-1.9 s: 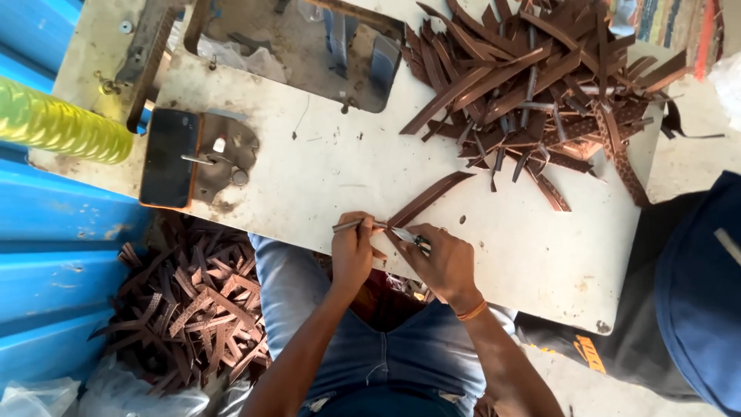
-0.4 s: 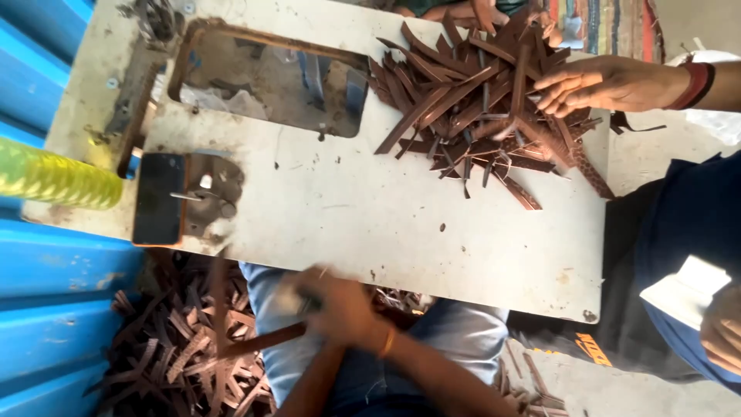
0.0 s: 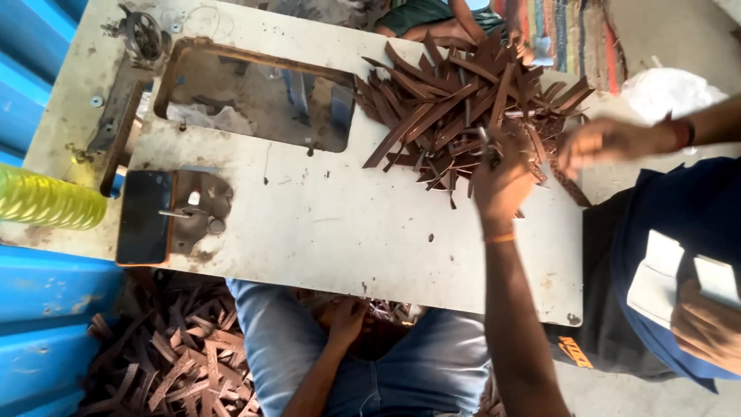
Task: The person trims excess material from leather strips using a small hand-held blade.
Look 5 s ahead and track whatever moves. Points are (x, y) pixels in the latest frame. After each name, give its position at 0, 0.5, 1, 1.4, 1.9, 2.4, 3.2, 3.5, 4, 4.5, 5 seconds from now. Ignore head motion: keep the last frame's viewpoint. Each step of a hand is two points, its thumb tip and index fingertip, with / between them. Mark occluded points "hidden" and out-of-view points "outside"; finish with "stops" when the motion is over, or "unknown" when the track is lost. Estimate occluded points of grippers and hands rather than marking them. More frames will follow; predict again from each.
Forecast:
small metal thread snips: (489, 151) (432, 243) (417, 266) (410, 259) (419, 262) (406, 262) (411, 259) (406, 256) (404, 256) (402, 258) (398, 256)
brown Y-shaped leather strap: hidden (418, 232) (375, 249) (381, 246) (382, 250) (381, 250) (381, 248) (384, 248) (381, 248) stops
left hand: (367, 302)/(367, 303) (379, 299)/(385, 299) (369, 260)/(377, 256) (390, 260)/(384, 246) (382, 251)/(383, 252) (380, 251)/(383, 250) (377, 247)/(377, 253) (380, 249)/(378, 252) (371, 246)/(374, 251) (374, 250)/(375, 257) (367, 246)/(369, 251)
right hand: (489, 140)/(493, 130) (427, 248)/(430, 223) (409, 273)/(401, 250) (396, 259)/(397, 247) (410, 264)/(412, 243) (404, 266)/(405, 252) (406, 259)/(407, 246) (402, 258)/(404, 247) (397, 260)/(400, 248) stops

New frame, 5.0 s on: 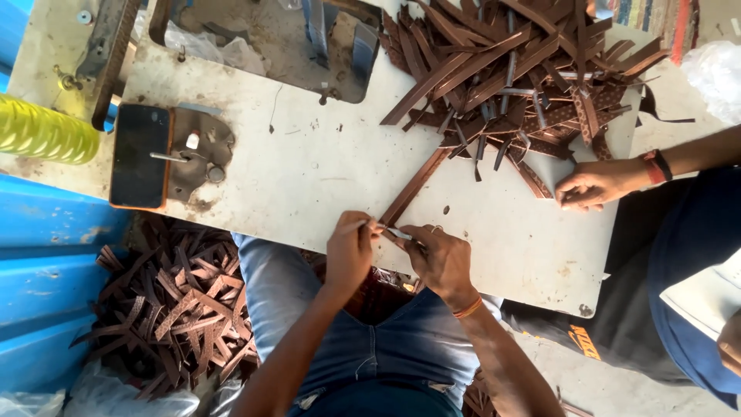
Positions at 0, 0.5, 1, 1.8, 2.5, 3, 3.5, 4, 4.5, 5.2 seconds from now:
small metal thread snips: (404, 236) (403, 235) (400, 235) (398, 235) (395, 239) (398, 239) (405, 267) (277, 341) (465, 124) (430, 264)
brown Y-shaped leather strap: (382, 226) (381, 227) (377, 227) (377, 225) (372, 230) (369, 226) (391, 253) (159, 364) hidden hidden
left hand: (372, 220)/(373, 226) (373, 225)/(375, 229) (361, 227)/(365, 229) (362, 219)/(365, 221) (356, 228)/(358, 229) (341, 221)/(346, 215) (295, 237)/(290, 223) (371, 283)/(377, 286) (374, 275)/(375, 278) (390, 260)/(390, 260)
right hand: (402, 237)/(405, 228) (399, 236)/(400, 225) (393, 235)/(396, 223) (394, 238)/(392, 228) (386, 243)/(389, 229) (385, 242)/(395, 222) (405, 270)/(407, 255) (283, 336)/(263, 308) (483, 129)/(467, 103) (419, 257)/(415, 244)

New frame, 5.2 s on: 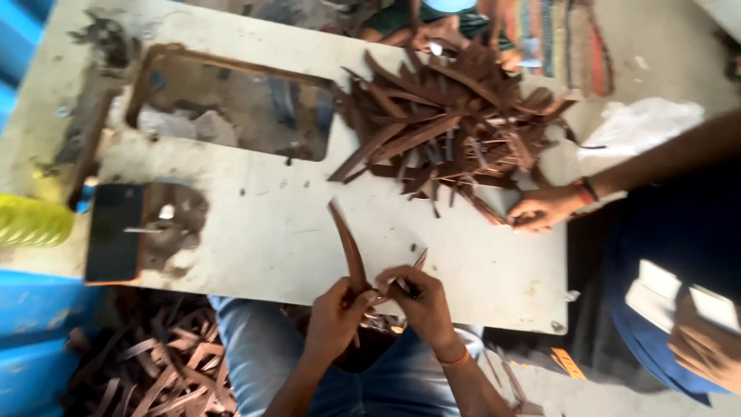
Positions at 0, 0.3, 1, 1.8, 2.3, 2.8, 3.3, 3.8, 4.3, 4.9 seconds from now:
small metal thread snips: (403, 287) (400, 277) (393, 279) (396, 279) (389, 277) stops
brown Y-shaped leather strap: (362, 292) (367, 291) (366, 266) stops
left hand: (367, 290)/(367, 291) (368, 298)/(373, 291) (369, 279)/(368, 267) (366, 271)/(370, 273) (367, 267)/(369, 274) (364, 267)/(367, 270) (358, 270)/(364, 272) (365, 271)/(366, 272) (358, 267)/(365, 272) (349, 265)/(357, 269)
right hand: (392, 282)/(387, 271) (385, 290)/(377, 279) (379, 279)/(387, 256) (388, 282)/(394, 267) (389, 275)/(390, 270) (389, 278)/(389, 267) (394, 275)/(390, 267) (383, 275)/(384, 272) (390, 278)/(388, 266) (382, 277)/(382, 268)

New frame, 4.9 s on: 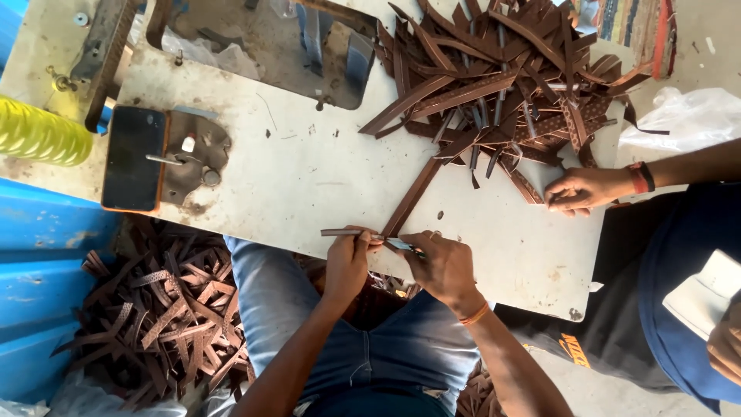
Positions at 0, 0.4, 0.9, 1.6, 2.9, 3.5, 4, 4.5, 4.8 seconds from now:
small metal thread snips: (405, 246) (407, 251) (399, 244) (415, 269) (443, 270) (415, 234) (404, 261) (416, 260) (419, 261)
brown Y-shaped leather strap: hidden hidden hidden hidden (393, 270) (385, 247) stops
left hand: (366, 232)/(373, 237) (361, 232)/(370, 237) (360, 232)/(368, 236) (301, 289)/(310, 292) (353, 246)/(385, 253) (390, 252)/(383, 238) (384, 265)/(383, 250) (395, 261)/(385, 253) (394, 258)/(385, 253)
right hand: (400, 250)/(401, 240) (395, 255)/(410, 236) (390, 249)/(393, 237) (398, 271)/(403, 255) (437, 265)/(438, 251) (420, 236)/(410, 216) (388, 262)/(394, 258) (403, 262)/(412, 252) (409, 261)/(415, 255)

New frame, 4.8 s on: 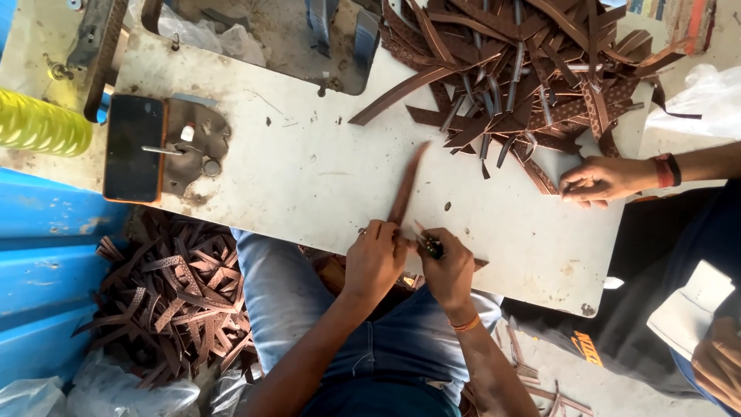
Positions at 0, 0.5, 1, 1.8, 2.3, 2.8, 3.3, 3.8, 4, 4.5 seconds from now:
small metal thread snips: (428, 243) (433, 249) (417, 240) (416, 238) (410, 235) (429, 244) (424, 237) (410, 236) (425, 245) (423, 240)
left hand: (402, 239)/(394, 234) (387, 226)/(390, 227) (392, 229)/(391, 229) (385, 227)/(388, 227) (394, 238)/(394, 230) (386, 231)/(388, 228) (381, 228)/(380, 227) (381, 230)/(380, 229) (385, 233)/(382, 231) (375, 231)/(372, 229)
right hand: (418, 243)/(425, 237) (422, 244)/(429, 230) (420, 246)/(422, 234) (415, 243)/(417, 231) (422, 242)/(411, 224) (410, 244)/(428, 222) (419, 241)/(427, 223) (417, 235)/(413, 231) (408, 245)/(425, 217) (419, 239)/(423, 218)

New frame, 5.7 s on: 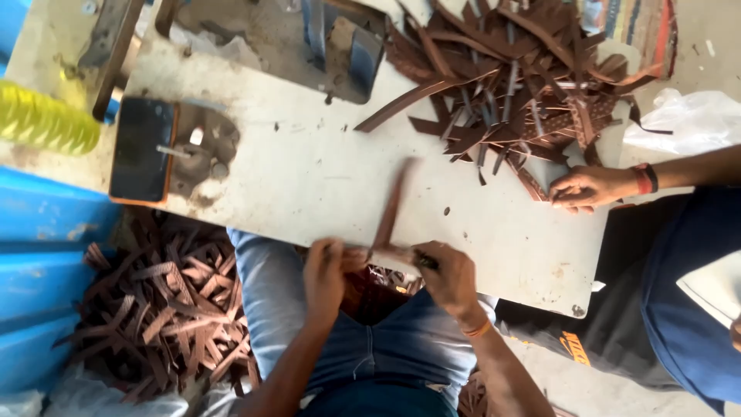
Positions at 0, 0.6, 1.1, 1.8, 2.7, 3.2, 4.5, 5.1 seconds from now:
small metal thread snips: (423, 259) (436, 208) (448, 160) (437, 241) (442, 240) (434, 235) (429, 249) (419, 241)
brown Y-shaped leather strap: (380, 249) (184, 377) hidden hidden hidden hidden hidden hidden
brown Y-shaped leather strap: (447, 81) (447, 81) (444, 143) (426, 223) (402, 227) (396, 232) (399, 230) (402, 227)
left hand: (337, 246)/(343, 244) (368, 286)/(367, 284) (377, 309)/(383, 307) (409, 237)/(414, 218) (403, 245)/(411, 225) (404, 245)/(396, 227) (401, 230)/(400, 229) (404, 232)/(401, 230)
right hand: (419, 260)/(415, 250) (326, 298)/(309, 265) (423, 158)/(433, 148) (424, 237)/(441, 214) (438, 243)/(445, 227) (428, 240)/(436, 229) (425, 247)/(427, 239) (416, 242)/(420, 235)

